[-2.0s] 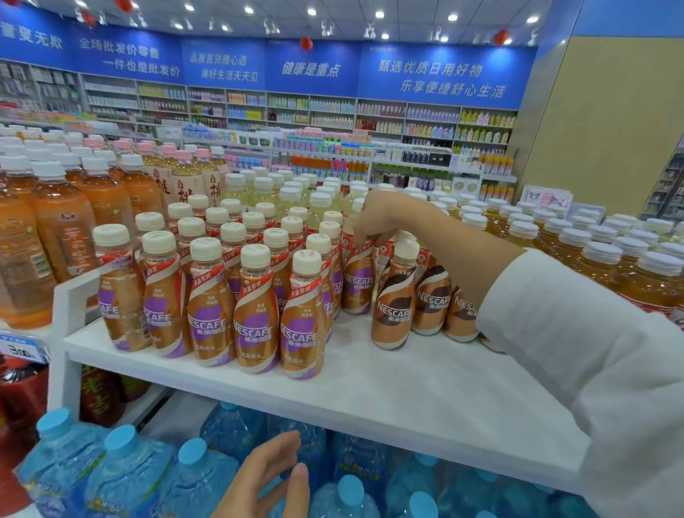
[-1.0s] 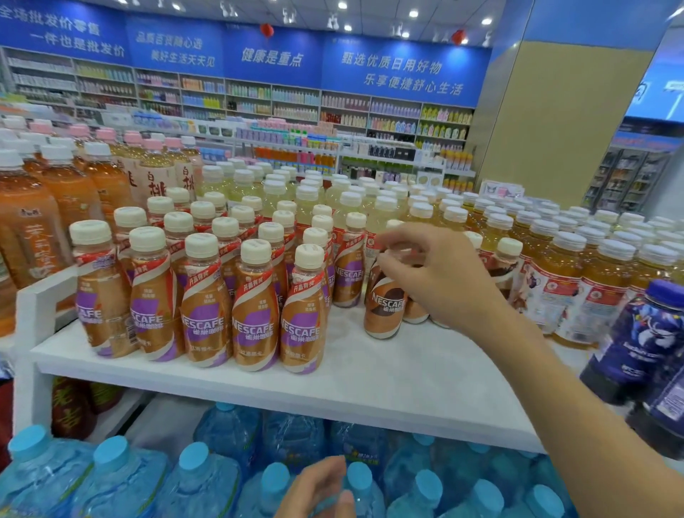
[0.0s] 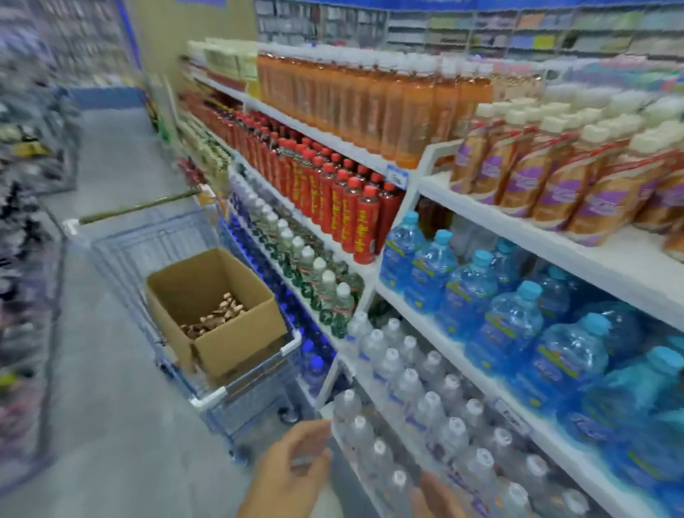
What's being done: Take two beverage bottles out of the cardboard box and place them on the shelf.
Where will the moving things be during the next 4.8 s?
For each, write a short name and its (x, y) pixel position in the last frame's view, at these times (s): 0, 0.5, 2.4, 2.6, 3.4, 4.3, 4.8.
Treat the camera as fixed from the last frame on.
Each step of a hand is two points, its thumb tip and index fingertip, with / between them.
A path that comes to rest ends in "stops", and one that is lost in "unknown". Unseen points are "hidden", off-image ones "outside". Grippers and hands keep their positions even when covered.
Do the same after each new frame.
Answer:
brown Nescafe coffee bottle: hidden hidden hidden (208, 320) (222, 235) (370, 295) (551, 272)
brown Nescafe coffee bottle: hidden hidden (229, 330) (229, 324) (233, 241) (404, 353) (602, 301)

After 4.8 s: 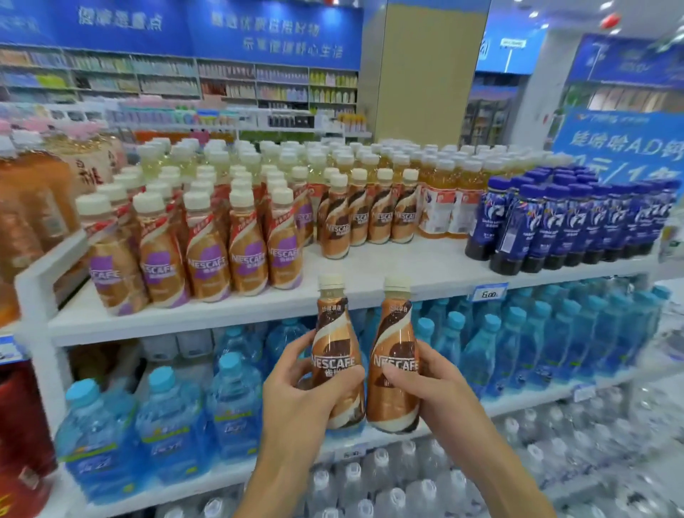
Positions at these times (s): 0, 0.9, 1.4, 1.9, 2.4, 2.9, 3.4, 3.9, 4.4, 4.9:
brown Nescafe coffee bottle: (338, 356) (382, 230) (376, 226) (367, 218) stops
brown Nescafe coffee bottle: (394, 356) (416, 227) (408, 224) (394, 217) stops
left hand: (363, 371)/(328, 328) (400, 247)/(371, 222) (391, 249)/(368, 242) (380, 240)/(356, 236) (375, 240)/(355, 235) (376, 239)/(351, 237) (376, 252)/(358, 249) (312, 473)/(302, 452) unknown
right hand: (383, 373)/(377, 350) (405, 240)/(404, 222) (396, 252)/(413, 235) (386, 242)/(399, 227) (386, 240)/(399, 226) (385, 239)/(398, 225) (400, 253)/(402, 238) (378, 411)/(373, 399) outside unknown

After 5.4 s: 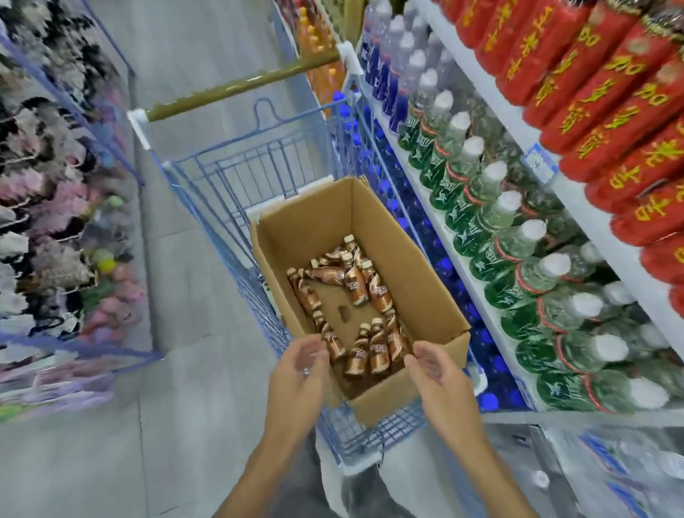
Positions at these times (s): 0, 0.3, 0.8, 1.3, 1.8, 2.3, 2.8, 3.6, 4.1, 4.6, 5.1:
brown Nescafe coffee bottle: (358, 351) (358, 351) (359, 338) (358, 342) (353, 307) (438, 280) outside hidden hidden hidden hidden
brown Nescafe coffee bottle: (394, 337) (394, 337) (391, 325) (397, 333) (388, 315) (480, 317) outside hidden hidden hidden hidden
left hand: (323, 350)/(327, 338) (342, 307)/(342, 302) (372, 353)/(350, 347) (371, 354)/(345, 345) (365, 310)/(350, 309) (449, 323)/(452, 285) outside unknown
right hand: (405, 356)/(408, 345) (388, 319)/(396, 311) (390, 328)/(400, 333) (388, 337)/(405, 336) (383, 307)/(394, 312) (479, 326)/(481, 319) outside unknown

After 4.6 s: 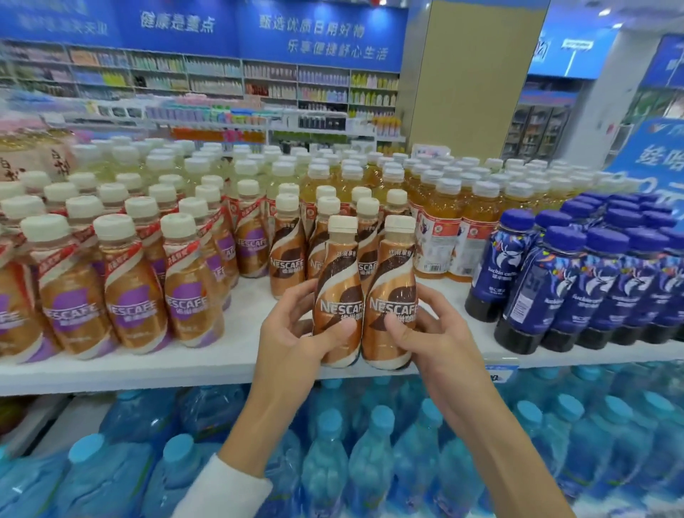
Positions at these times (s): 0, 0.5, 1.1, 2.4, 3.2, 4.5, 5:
brown Nescafe coffee bottle: (339, 293) (345, 283) (333, 282) (284, 268) (286, 266) (279, 271) (279, 271)
brown Nescafe coffee bottle: (391, 294) (396, 285) (416, 266) (404, 251) (402, 251) (396, 257) (396, 257)
left hand: (353, 325)/(323, 282) (355, 322)/(333, 277) (347, 320)/(316, 273) (296, 303)/(272, 264) (301, 292)/(263, 264) (261, 453)/(242, 406) unknown
right hand: (384, 325)/(395, 287) (381, 323)/(396, 280) (393, 300)/(417, 267) (388, 277)/(413, 248) (387, 280)/(408, 253) (397, 475)/(399, 432) outside

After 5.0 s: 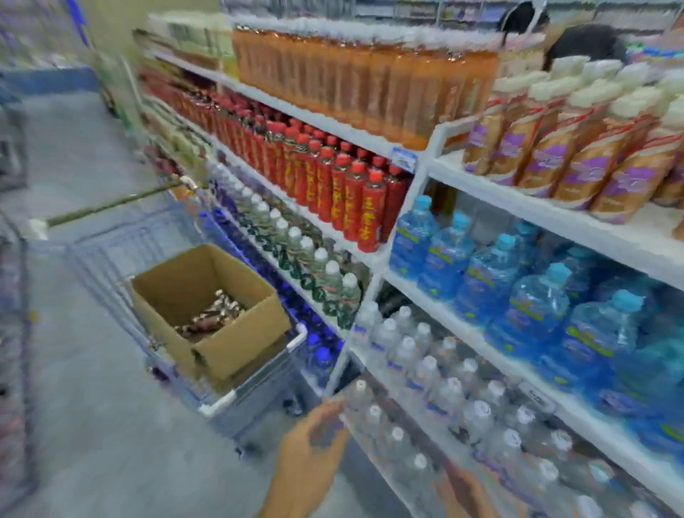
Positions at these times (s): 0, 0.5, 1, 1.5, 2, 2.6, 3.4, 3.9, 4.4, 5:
brown Nescafe coffee bottle: hidden hidden (210, 366) (210, 366) (213, 366) (211, 324) (268, 279) (407, 365) (616, 355) outside
brown Nescafe coffee bottle: hidden hidden (228, 353) (228, 353) (227, 347) (224, 302) (282, 281) (437, 404) (680, 403) outside
left hand: (349, 429)/(352, 404) (134, 430)/(132, 410) (152, 325)/(153, 313) (198, 309)/(202, 316) (220, 355)/(207, 367) (214, 310)/(218, 322) (263, 292)/(275, 282) (397, 398)/(422, 378) (628, 394)/(625, 374) outside
right hand: (465, 489)/(472, 473) (260, 410)/(264, 398) (214, 321)/(216, 315) (216, 299)/(226, 305) (224, 347)/(232, 353) (214, 298)/(224, 310) (265, 293)/(295, 292) (407, 405)/(451, 398) (623, 399)/(654, 401) outside

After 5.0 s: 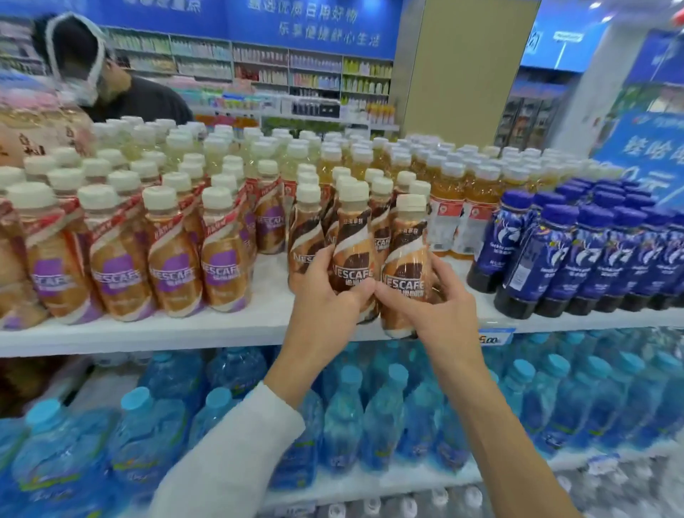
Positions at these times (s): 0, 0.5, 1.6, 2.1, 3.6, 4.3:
brown Nescafe coffee bottle: (353, 254) (358, 254) (355, 242) (355, 242) (369, 275) hidden
brown Nescafe coffee bottle: (405, 268) (402, 254) (392, 242) (392, 243) (414, 276) hidden
left hand: (371, 283)/(358, 250) (369, 282)/(342, 248) (364, 275)/(335, 268) (364, 277)/(336, 270) outside unknown
right hand: (376, 291)/(403, 255) (377, 282)/(393, 252) (375, 275)/(399, 253) (374, 278)/(398, 253) outside unknown

